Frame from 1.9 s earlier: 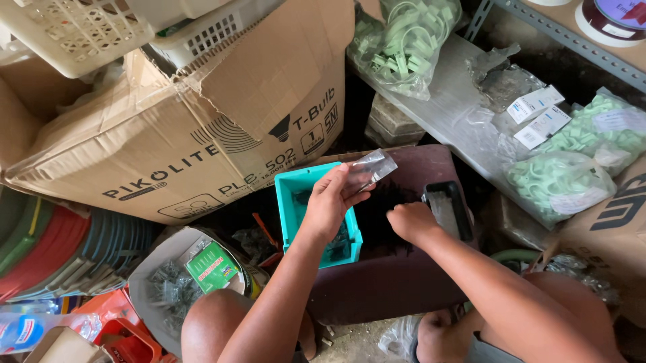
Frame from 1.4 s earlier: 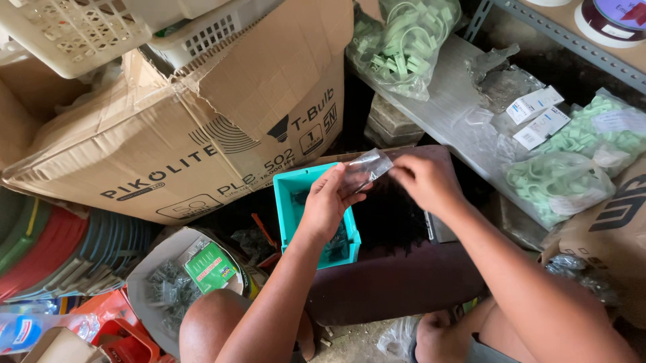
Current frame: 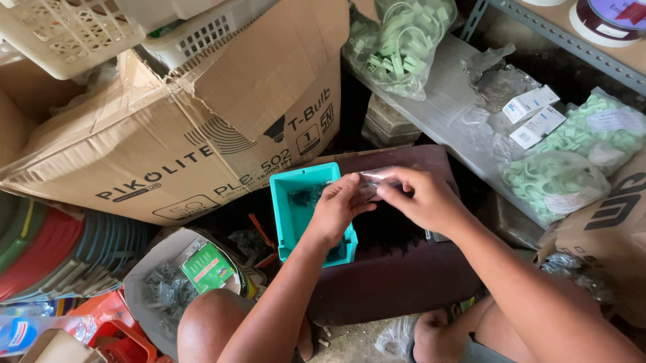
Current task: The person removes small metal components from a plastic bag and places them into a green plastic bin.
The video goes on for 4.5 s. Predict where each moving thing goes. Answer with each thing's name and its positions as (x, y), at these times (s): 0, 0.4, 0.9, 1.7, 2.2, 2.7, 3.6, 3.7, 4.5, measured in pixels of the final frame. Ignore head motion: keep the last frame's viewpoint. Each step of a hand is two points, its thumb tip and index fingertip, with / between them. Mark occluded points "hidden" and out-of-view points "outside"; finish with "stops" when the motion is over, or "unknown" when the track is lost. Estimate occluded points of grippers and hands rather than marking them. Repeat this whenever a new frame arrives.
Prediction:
small clear plastic bag: (374, 183) (375, 177) (370, 173) (363, 170) (362, 169) (371, 176) (373, 182) (374, 180) (362, 171)
left hand: (356, 175)/(369, 177) (353, 171)/(368, 173) (345, 167)/(359, 170) (337, 163)/(352, 164) (337, 164)/(352, 164) (348, 168)/(362, 171) (353, 172)/(368, 173) (353, 172)/(367, 172) (336, 164)/(351, 166)
right hand: (381, 190)/(378, 178) (397, 185)/(394, 172) (399, 168)/(398, 164) (382, 215)/(383, 214) (396, 163)/(392, 157) (398, 172)/(398, 164) (386, 190)/(381, 179) (387, 189)/(386, 177) (388, 173)/(388, 168)

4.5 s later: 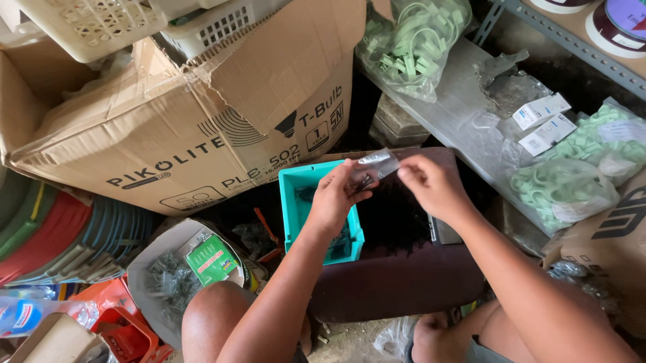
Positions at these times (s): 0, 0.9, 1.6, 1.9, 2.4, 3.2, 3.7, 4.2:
small clear plastic bag: (373, 169) (376, 169) (373, 169) (372, 168) (375, 169) (381, 180) (386, 176) (379, 170)
left hand: (348, 161)/(363, 164) (350, 159)/(366, 163) (347, 159)/(362, 162) (346, 159)/(362, 161) (348, 160)/(364, 162) (363, 168)/(375, 170) (363, 169)/(373, 169) (354, 162)/(367, 165)
right hand: (399, 172)/(399, 167) (386, 213)/(382, 210) (385, 212)/(386, 211) (385, 181)/(386, 182) (422, 149)/(422, 141) (381, 188)/(371, 176) (389, 189)/(387, 176) (408, 158)/(407, 154)

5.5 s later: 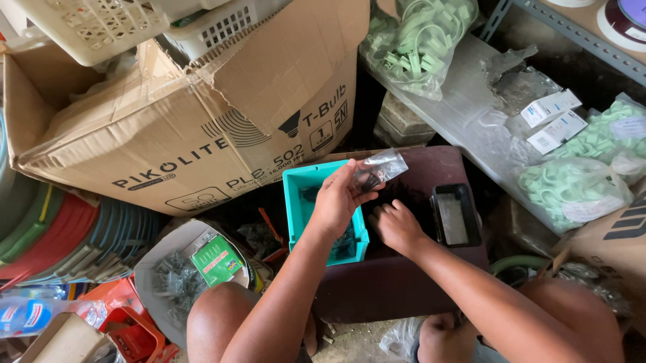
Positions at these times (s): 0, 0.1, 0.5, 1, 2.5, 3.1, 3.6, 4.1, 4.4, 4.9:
right hand: (376, 223)/(376, 223) (377, 223)/(377, 223) (386, 185)/(391, 185) (422, 148)/(423, 142) (413, 165)/(412, 158) (380, 216)/(379, 216) (385, 189)/(387, 189) (419, 153)/(422, 145) (394, 170)/(392, 164) (384, 191)/(379, 178)

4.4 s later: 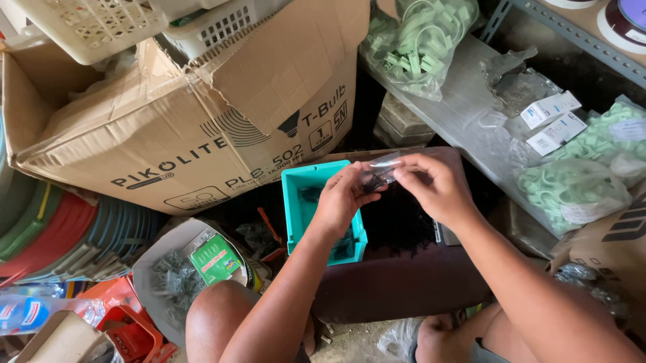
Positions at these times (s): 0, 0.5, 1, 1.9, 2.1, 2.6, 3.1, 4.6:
right hand: (392, 170)/(391, 164) (382, 191)/(377, 179) (410, 161)/(407, 152) (379, 215)/(374, 213) (382, 214)/(380, 213) (389, 182)/(389, 181) (417, 154)/(412, 148) (404, 178)/(402, 168)

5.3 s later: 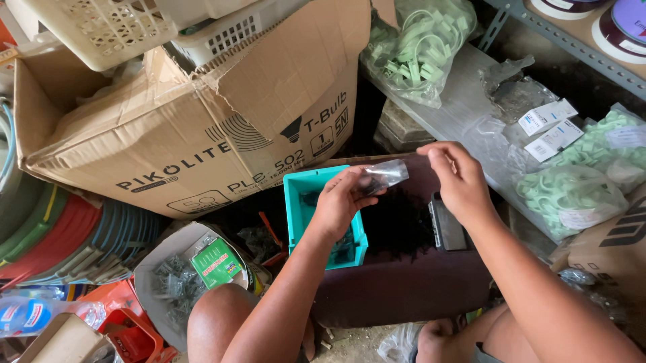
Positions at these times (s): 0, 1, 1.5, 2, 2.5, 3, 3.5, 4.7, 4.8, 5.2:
small clear plastic bag: (383, 176) (383, 224) (387, 209) (383, 184) (374, 175) (374, 170) (379, 171) (385, 176) stops
left hand: (357, 170)/(370, 167) (375, 188)/(387, 198) (374, 184)/(382, 193) (359, 170)/(370, 178) (348, 165)/(360, 167) (348, 164)/(359, 160) (354, 166)/(365, 162) (356, 170)/(369, 164) stops
right hand: (431, 150)/(420, 148) (393, 220)/(392, 212) (383, 212)/(384, 212) (387, 211)/(382, 207) (384, 201)/(386, 204) (409, 175)/(407, 169) (415, 162)/(415, 154) (395, 189)/(397, 177) (388, 199)/(386, 179) (390, 199)/(388, 185)

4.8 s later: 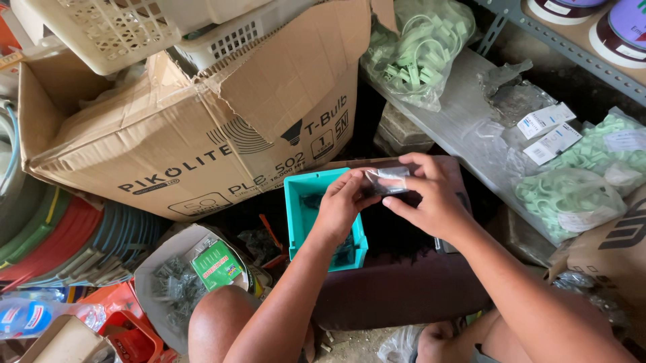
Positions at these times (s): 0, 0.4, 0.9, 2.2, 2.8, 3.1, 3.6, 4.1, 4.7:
small clear plastic bag: (386, 180) (384, 182) (379, 186) (376, 210) stops
left hand: (358, 173)/(371, 168) (358, 174)/(370, 169) (350, 172)/(362, 174) (363, 177)/(374, 187) (367, 180)/(378, 190) stops
right hand: (388, 201)/(386, 182) (390, 201)/(388, 188) (423, 169)/(410, 168) (396, 220)/(392, 214) (393, 218)/(393, 219) (389, 217)/(393, 218) (382, 218)/(386, 217) (377, 219)/(381, 224) (373, 215)/(380, 211)

